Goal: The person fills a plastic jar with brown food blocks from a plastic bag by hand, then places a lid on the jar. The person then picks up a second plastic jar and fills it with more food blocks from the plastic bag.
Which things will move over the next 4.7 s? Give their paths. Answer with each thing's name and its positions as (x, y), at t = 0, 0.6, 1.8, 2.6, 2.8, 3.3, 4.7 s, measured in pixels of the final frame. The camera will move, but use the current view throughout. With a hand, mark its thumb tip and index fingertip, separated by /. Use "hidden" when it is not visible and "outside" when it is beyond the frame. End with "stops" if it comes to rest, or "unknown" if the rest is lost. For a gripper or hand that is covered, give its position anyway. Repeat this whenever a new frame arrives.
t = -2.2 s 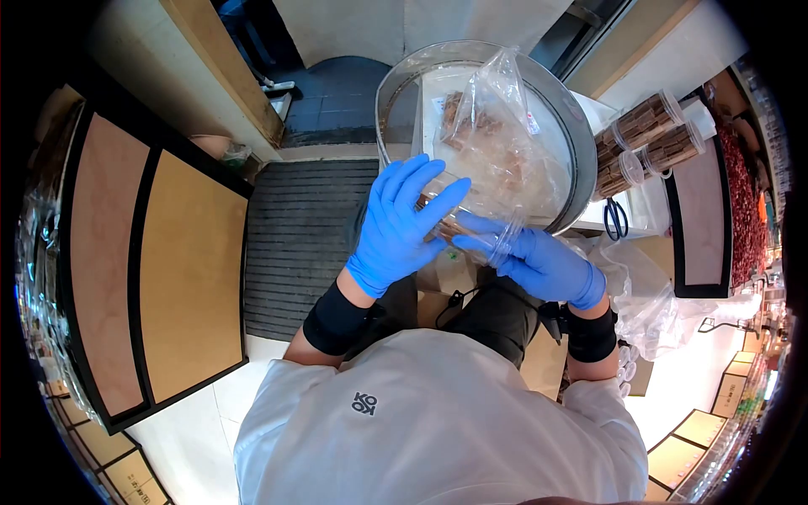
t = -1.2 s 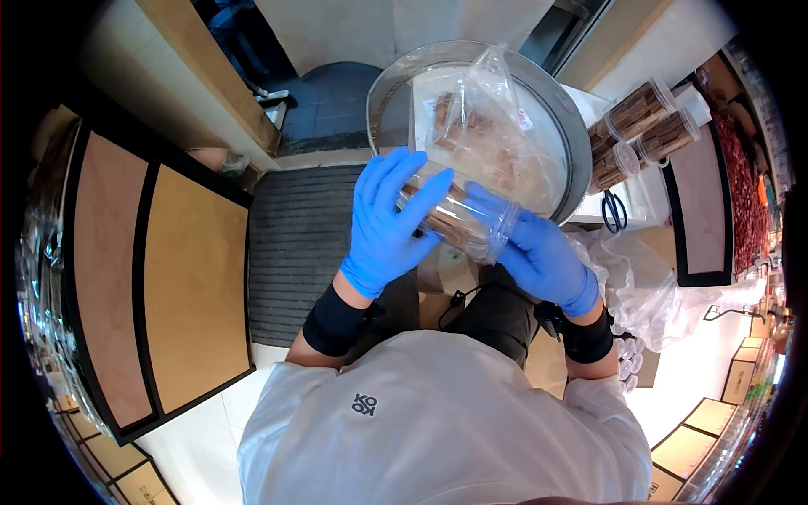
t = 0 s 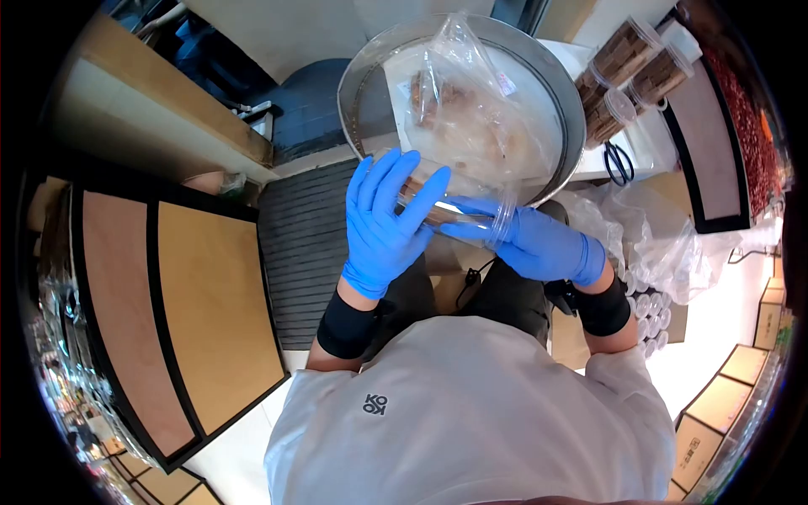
clear plastic jar: (454, 210) (455, 206) (406, 187) (394, 172) (395, 175) (430, 158) (425, 138)
clear plastic bag of brown food blocks: (467, 110) (467, 110) (493, 120) (470, 112) (437, 91) stops
left hand: (427, 212)/(448, 170) (434, 211)/(448, 170) (434, 189)/(404, 155) (417, 182)/(355, 134) (415, 188)/(356, 143) (427, 178)/(379, 140) (438, 159)/(381, 120)
right hand: (500, 235)/(444, 223) (503, 241)/(460, 205) (535, 224)/(515, 202) (465, 142)/(446, 127) (452, 124)/(435, 108) (411, 108)/(408, 74) (427, 97)/(431, 71)

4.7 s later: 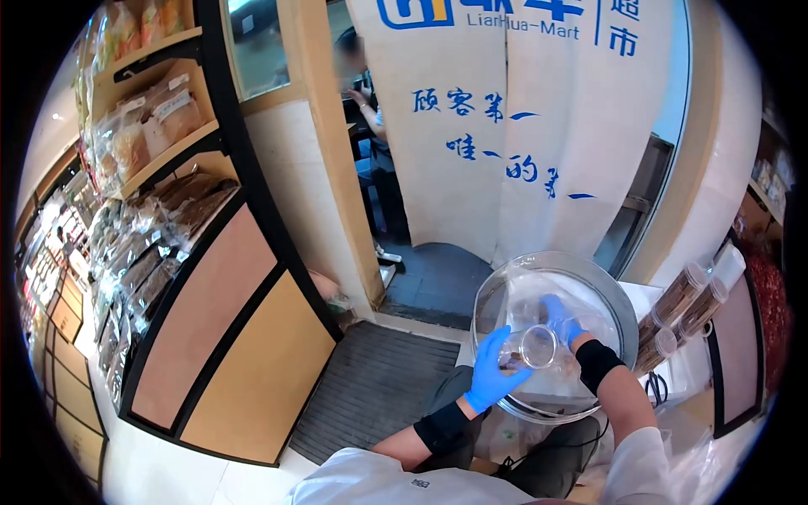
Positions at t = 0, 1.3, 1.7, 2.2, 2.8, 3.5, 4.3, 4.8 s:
clear plastic jar: (528, 348) (532, 346) (533, 350) (528, 355) (537, 389) (548, 390) (550, 395) (549, 400)
small bunch of brown food blocks: hidden hidden hidden (611, 356) (571, 399) (555, 399) (554, 401) (544, 406)
left hand: (530, 365)/(507, 327) (531, 364)/(510, 327) (530, 366)/(509, 328) (527, 369)/(507, 332) (535, 387)/(534, 355) (526, 395)/(549, 364) (534, 400)/(556, 365) (530, 400)/(557, 370)
right hand: (533, 318)/(541, 298) (535, 319)/(537, 318) (541, 320)/(544, 317) (604, 368)/(612, 358) (564, 408)/(578, 395) (562, 413)/(567, 393) (575, 405)/(582, 397) (568, 414)/(560, 400)

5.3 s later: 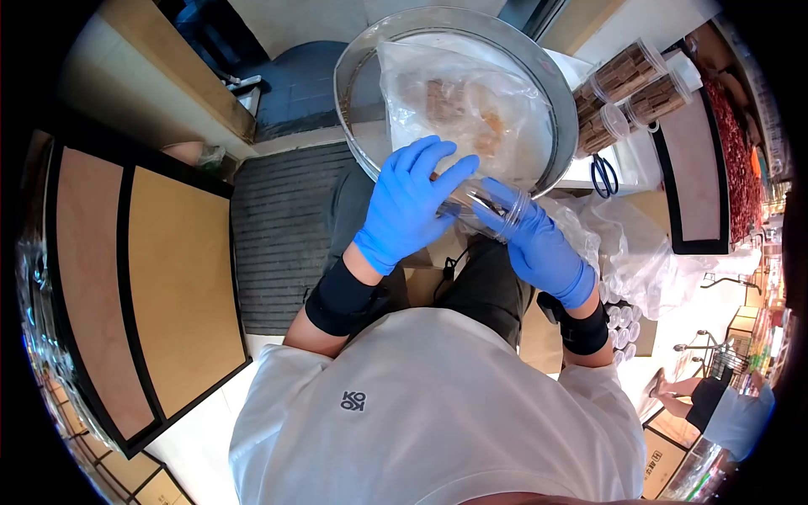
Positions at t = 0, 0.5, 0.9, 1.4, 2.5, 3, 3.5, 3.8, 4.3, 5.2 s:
clear plastic jar: (475, 201) (479, 206) (476, 196) (476, 194) (477, 199) (498, 218) (504, 228) (503, 221) (495, 207) (505, 225)
small bunch of brown food blocks: (465, 206) (465, 200) (464, 194) (464, 189) hidden hidden hidden hidden hidden hidden
left hand: (446, 203)/(476, 162) (454, 203)/(483, 159) (447, 197)/(479, 156) (444, 196)/(480, 157) (450, 203)/(484, 153) (467, 221)/(514, 184) (475, 225)/(519, 192) (472, 221)/(518, 189) (469, 210)/(496, 163) (490, 228)/(508, 194)
right hand: (517, 232)/(472, 206) (513, 234)/(470, 216) (507, 228)/(474, 209) (502, 223)/(461, 200) (517, 263)/(492, 199) (526, 269)/(497, 200) (540, 282)/(509, 202) (537, 268)/(511, 193) (528, 261)/(504, 212) (522, 275)/(516, 232)

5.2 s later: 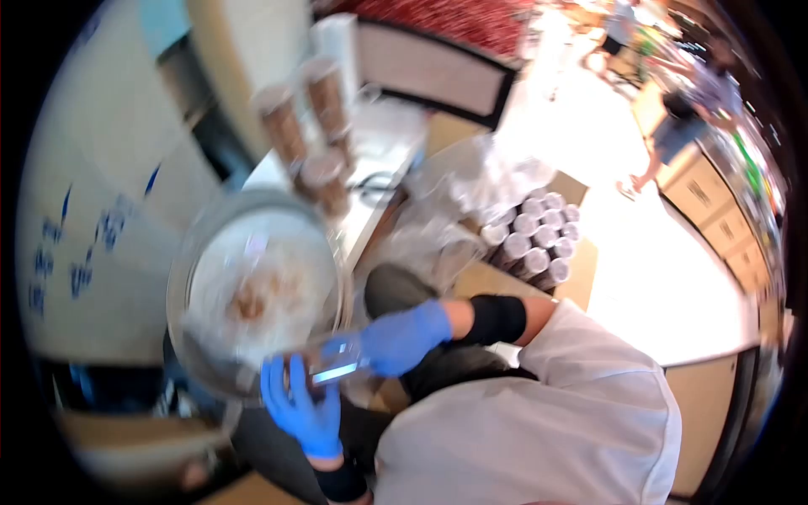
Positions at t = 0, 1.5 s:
left hand: (325, 372)/(298, 355) (329, 364)/(282, 335)
right hand: (371, 373)/(329, 366) (363, 355)/(326, 349)

